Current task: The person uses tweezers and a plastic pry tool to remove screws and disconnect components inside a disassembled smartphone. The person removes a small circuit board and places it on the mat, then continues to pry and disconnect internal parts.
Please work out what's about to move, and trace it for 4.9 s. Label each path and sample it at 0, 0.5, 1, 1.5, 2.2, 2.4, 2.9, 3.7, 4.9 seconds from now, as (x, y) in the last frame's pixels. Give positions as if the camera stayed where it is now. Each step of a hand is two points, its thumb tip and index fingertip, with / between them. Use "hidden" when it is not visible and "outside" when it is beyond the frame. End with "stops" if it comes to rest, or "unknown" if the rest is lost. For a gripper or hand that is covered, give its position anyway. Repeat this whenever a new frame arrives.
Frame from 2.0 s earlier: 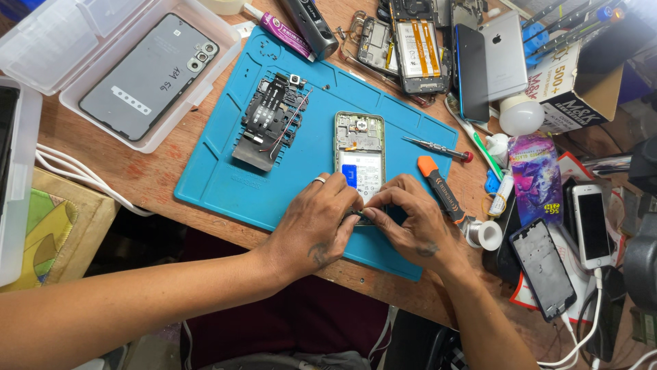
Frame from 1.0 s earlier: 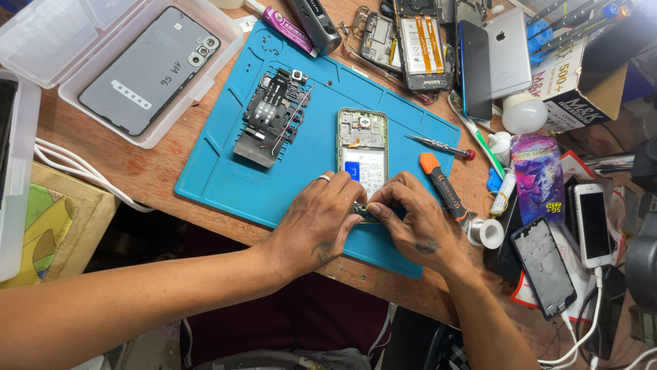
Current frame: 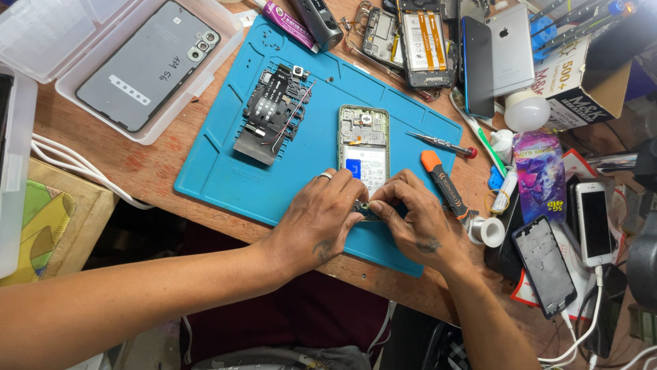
small blue circuit board: (362, 208) (362, 207) (362, 209) (364, 211) (364, 208) (364, 209) (367, 209) (387, 201) (353, 171)
left hand: (362, 218)/(359, 203) (362, 219)/(359, 202) (364, 219)/(359, 203) (362, 216)/(356, 210) (350, 216)/(360, 201) (349, 216)/(361, 203) (362, 212)/(354, 210) (375, 220)/(382, 188) (337, 185)/(333, 169)
right hand: (371, 207)/(374, 205) (369, 206)/(374, 205) (371, 207)/(373, 205) (369, 211)/(373, 204) (371, 209)/(375, 205) (372, 208)/(375, 206) (370, 209)/(373, 207) (404, 200)/(402, 199) (400, 197)/(405, 180)

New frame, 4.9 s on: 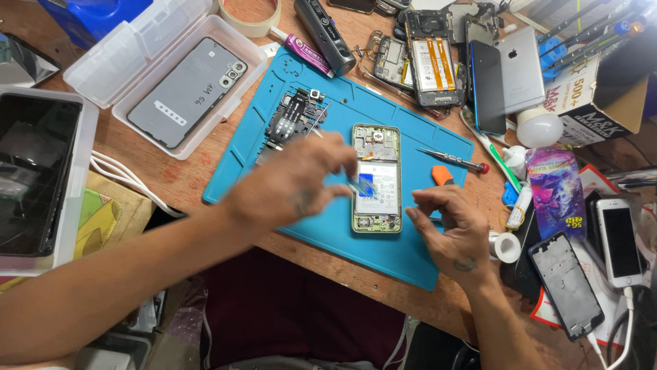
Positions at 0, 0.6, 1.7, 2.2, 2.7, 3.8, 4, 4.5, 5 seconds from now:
opened green-framed smartphone: (376, 179) (376, 179) (376, 179) (376, 179) (376, 179) (371, 182) (368, 194) stops
small blue circuit board: (362, 188) (282, 141) (289, 147) stops
metal tweezers: hidden hidden hidden hidden (475, 211) (417, 213) (418, 215) (447, 226) (448, 275)
orange and black pry tool: (448, 184) (448, 184) (448, 184) (448, 184) (470, 189) (454, 195) stops
left hand: (348, 201)/(344, 186) (257, 135)/(268, 123) (349, 194)/(350, 181) (369, 243)/(363, 223) (358, 234)/(349, 225) (365, 237)/(355, 193) (369, 272)/(364, 225) (363, 243)/(379, 222) (366, 249)/(380, 224)
right hand: (409, 214)/(414, 196) (418, 199)/(426, 184) (416, 206)/(419, 194) (432, 230)/(446, 201) (455, 212)/(461, 201) (410, 216)/(402, 204) (410, 213)/(403, 203) (460, 223)/(449, 194) (434, 258)/(429, 243)

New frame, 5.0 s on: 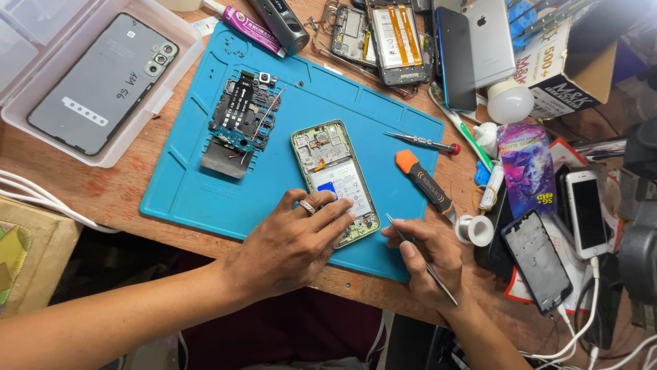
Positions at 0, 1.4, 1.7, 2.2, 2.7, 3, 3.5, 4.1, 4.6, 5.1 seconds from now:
metal tweezers: (422, 260) (408, 254) (417, 253) (415, 254) (410, 250) (419, 247) (421, 253) (417, 251) (419, 245) (424, 251)
right hand: (407, 243)/(401, 228) (387, 232)/(402, 236) (393, 232)/(404, 234) (392, 232)/(404, 236) (389, 231)/(401, 234) (395, 232)/(404, 231) (399, 233)/(408, 235) (391, 231)/(402, 234) (397, 231)/(404, 230) (402, 233)/(410, 232)

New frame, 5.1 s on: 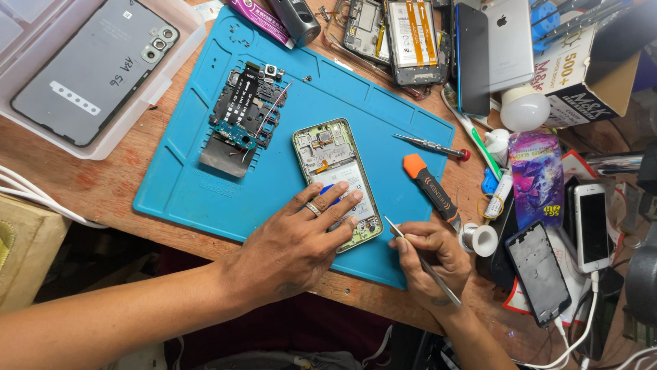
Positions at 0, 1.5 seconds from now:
metal tweezers: (422, 260) (426, 246)

